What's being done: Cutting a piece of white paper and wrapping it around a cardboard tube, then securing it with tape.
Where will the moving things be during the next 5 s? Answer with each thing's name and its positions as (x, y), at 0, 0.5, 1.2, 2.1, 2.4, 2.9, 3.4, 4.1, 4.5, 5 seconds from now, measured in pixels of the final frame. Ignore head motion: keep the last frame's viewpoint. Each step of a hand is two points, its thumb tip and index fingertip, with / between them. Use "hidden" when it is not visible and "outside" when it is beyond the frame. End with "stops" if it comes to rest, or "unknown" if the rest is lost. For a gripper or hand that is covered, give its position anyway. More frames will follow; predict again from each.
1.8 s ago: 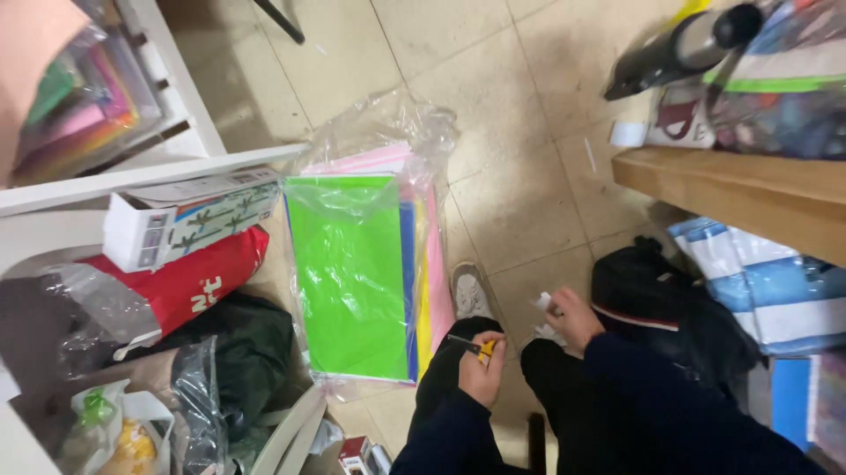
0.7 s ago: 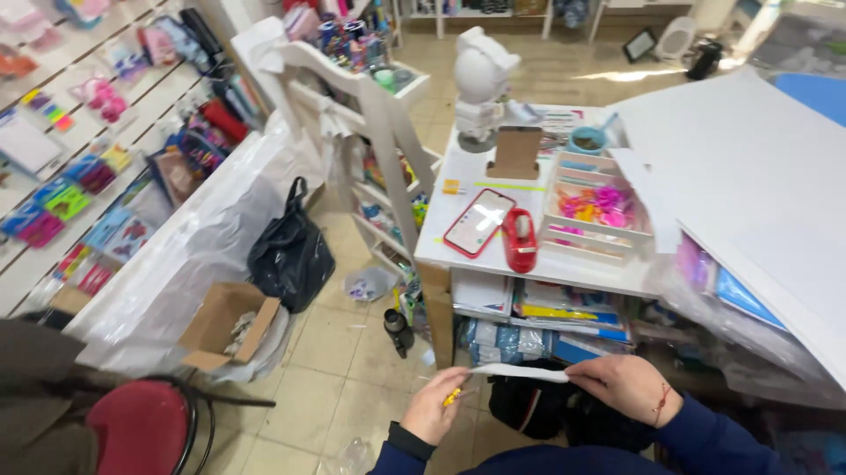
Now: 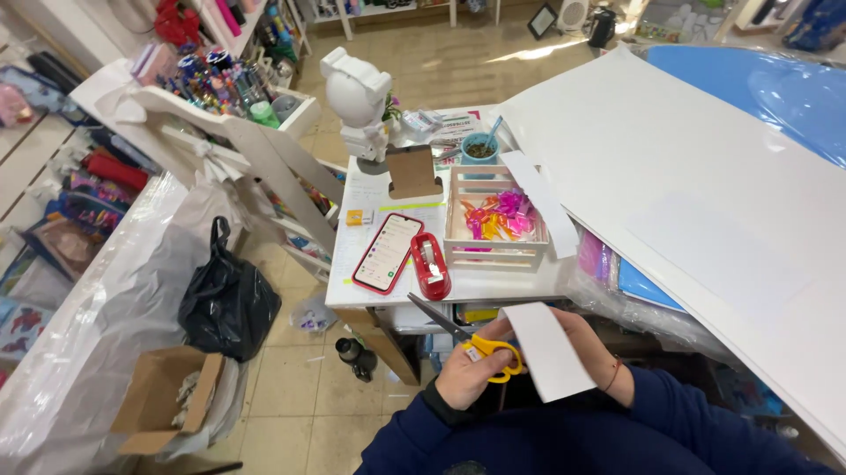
yellow-handled scissors: (473, 343) (443, 326) (405, 326) (410, 334) (443, 334) (651, 406) outside outside (686, 447) (685, 446)
white paper strip: (546, 350) (532, 257) (526, 212) stops
small white paper sheet: hidden (710, 279) (710, 279) (710, 279) (710, 279) (710, 279) (710, 279) (685, 318) (707, 342) (699, 339)
left hand: (506, 355)/(514, 317) (473, 341)/(490, 329) (426, 346)/(445, 344) (427, 357)/(446, 359) (454, 333)/(486, 340) (652, 395)/(683, 369) (678, 378)/(699, 339) (648, 367)/(654, 358) (668, 398)/(661, 347) (667, 404)/(652, 347)
right hand: (529, 340)/(520, 325) (571, 228)/(574, 223) (546, 239)/(575, 223) (550, 250)/(574, 242) (484, 349)/(490, 342) (638, 428)/(646, 416) outside outside (678, 473)/outside (675, 473)/outside

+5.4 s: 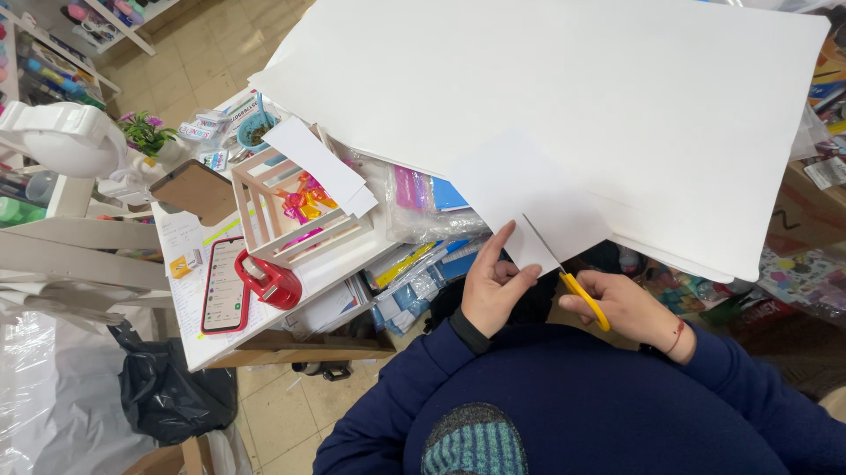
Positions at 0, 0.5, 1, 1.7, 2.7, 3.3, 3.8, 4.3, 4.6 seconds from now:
yellow-handled scissors: (566, 276) (576, 286) (568, 280) (561, 268) (569, 283) (561, 282) (565, 279) (548, 225) (518, 229)
small white paper sheet: (529, 202) (532, 226) (535, 223) (542, 225) (568, 237) (571, 237) (527, 218) (468, 242) (440, 249)
white paper strip: hidden hidden hidden hidden (567, 316) (567, 318) (538, 289) (453, 278) (414, 289)
left hand: (536, 271)/(512, 222) (505, 245)/(490, 207) (520, 260)/(506, 216) (534, 279)/(519, 226) (510, 277)/(536, 237) (498, 276)/(519, 243) (458, 265)/(470, 232) (408, 289)/(425, 272) (361, 280)/(377, 261)
right hand: (564, 301)/(581, 309) (570, 312)/(601, 314) (564, 307)/(568, 299) (560, 288)/(576, 291) (580, 301)/(593, 294) (573, 306)/(594, 295) (584, 302)/(590, 299) (514, 247)/(530, 221) (491, 248)/(502, 230)

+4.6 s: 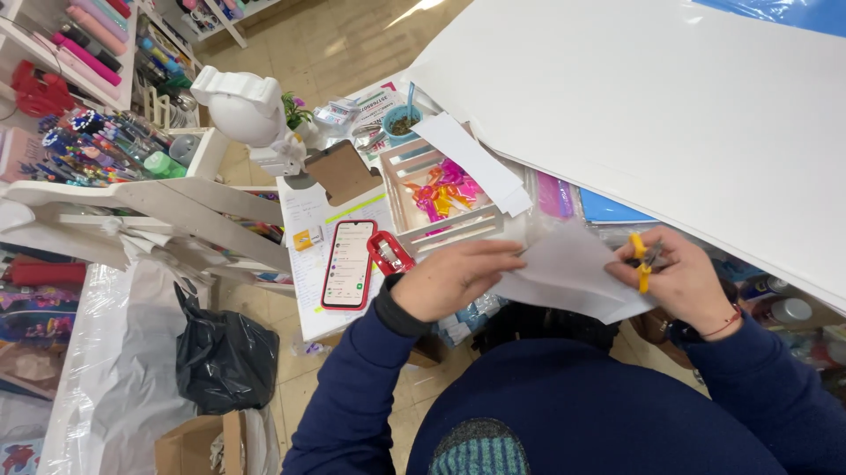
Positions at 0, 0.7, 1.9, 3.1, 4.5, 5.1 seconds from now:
yellow-handled scissors: (646, 259) (706, 263) (655, 273) (562, 302) (564, 300) (576, 306)
small white paper sheet: (578, 264) (622, 231) (536, 254) (472, 199) (524, 235) (528, 273)
white paper strip: (555, 298) (466, 155) (447, 150) stops
left hand: (499, 280)/(523, 263) (415, 104)/(430, 96) (525, 315)/(545, 295) (492, 269)/(466, 216) (519, 284)/(510, 242) (452, 264)/(448, 230)
right hand: (613, 272)/(625, 257) (657, 260)/(684, 254) (595, 279)/(616, 266) (552, 336)/(588, 336) (549, 326)/(561, 323) (572, 336)/(596, 315)

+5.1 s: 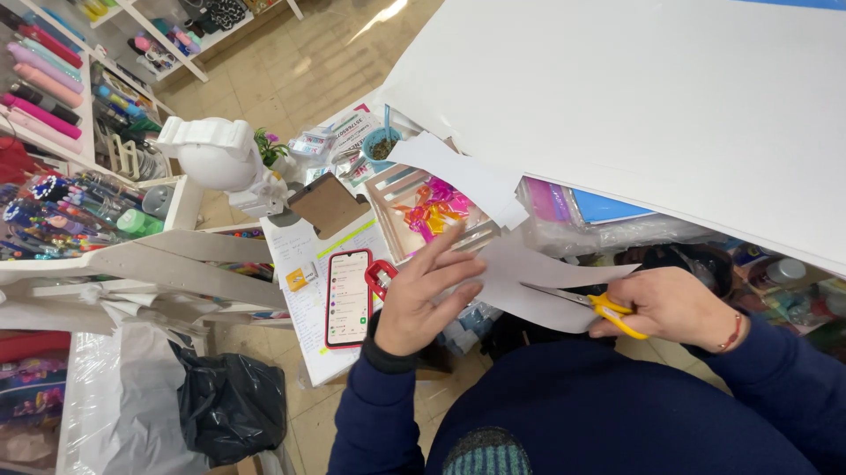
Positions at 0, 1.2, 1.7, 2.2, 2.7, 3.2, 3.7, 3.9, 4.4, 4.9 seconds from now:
yellow-handled scissors: (592, 302) (577, 306) (572, 306) (576, 308) (576, 308) (581, 316) (604, 256) (604, 245) (615, 232) (601, 231)
small white paper sheet: (542, 277) (544, 282) (548, 279) (555, 270) (558, 267) (542, 274) (529, 285) (523, 246) (467, 175) (450, 162)
white paper strip: hidden (537, 321) (538, 320) (529, 314) (529, 316) (525, 312) (529, 312) (524, 266) (468, 187) (457, 176)
left hand: (467, 281)/(458, 247) (501, 307)/(522, 275) (504, 311)/(529, 268) (506, 313)/(532, 269) (504, 313)/(531, 268) (498, 308)/(522, 265) (499, 299)/(523, 277) (482, 240)/(496, 218) (412, 143)/(409, 125) (387, 151)/(385, 136)
right hand: (594, 334)/(613, 308) (586, 349)/(610, 308) (581, 347)/(613, 311) (582, 340)/(606, 313) (583, 340)/(607, 313) (596, 355)/(621, 319) (578, 296)/(581, 275) (575, 287)/(579, 268) (585, 265)/(587, 254) (587, 269)/(585, 261)

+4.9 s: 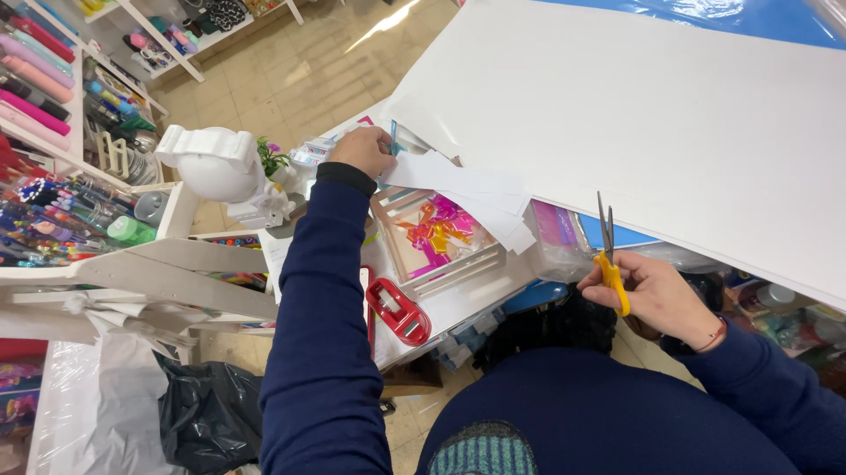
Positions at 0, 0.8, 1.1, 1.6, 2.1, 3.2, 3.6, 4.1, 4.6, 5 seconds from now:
yellow-handled scissors: (608, 260) (585, 259) (551, 270) (532, 278) (525, 274) (511, 296) stops
small white paper sheet: (453, 177) (452, 197) stops
left hand: (390, 163)/(388, 147) (491, 321)/(487, 289) (508, 343)/(505, 317) (514, 351)/(512, 326) (516, 353)/(512, 327) (548, 368)/(550, 357) (586, 384)/(601, 371) (670, 471)/(672, 460) outside outside
right hand: (590, 294)/(588, 286) (588, 281)/(596, 293) (564, 294)/(555, 303) (548, 297)/(535, 303) (550, 281)/(527, 290) (535, 360)/(525, 329) (583, 376)/(584, 350) (661, 462)/(667, 444) outside outside

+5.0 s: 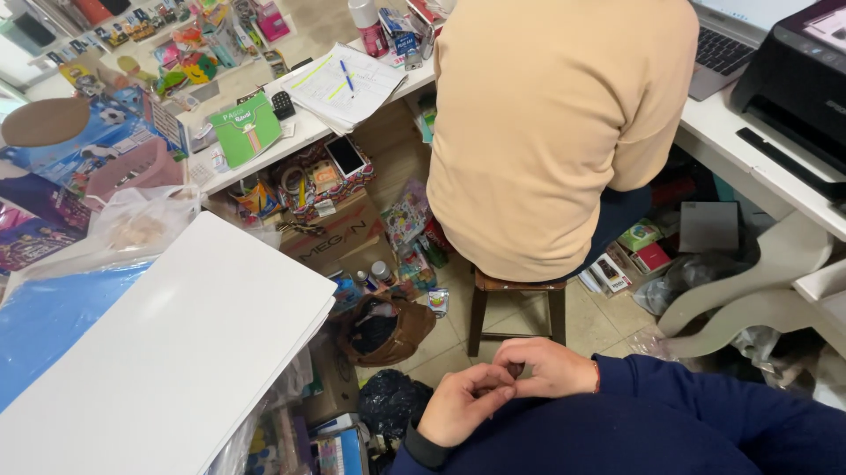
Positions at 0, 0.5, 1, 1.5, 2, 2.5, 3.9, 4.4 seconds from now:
large white paper sheet: (165, 363) (165, 363) (165, 363) (165, 363) (179, 430) (224, 401) (248, 345) (251, 351)
left hand: (510, 391)/(511, 389) (473, 465)/(470, 459) outside outside (333, 467)/(328, 456) (244, 461)/(241, 451) (253, 368)/(236, 380) (273, 388)/(240, 361)
right hand: (506, 391)/(499, 375) (474, 460)/(463, 440) outside (390, 365)/(352, 344) (354, 277)/(353, 273) (422, 307)/(407, 313) (319, 332)/(277, 322) (319, 315)/(307, 309)

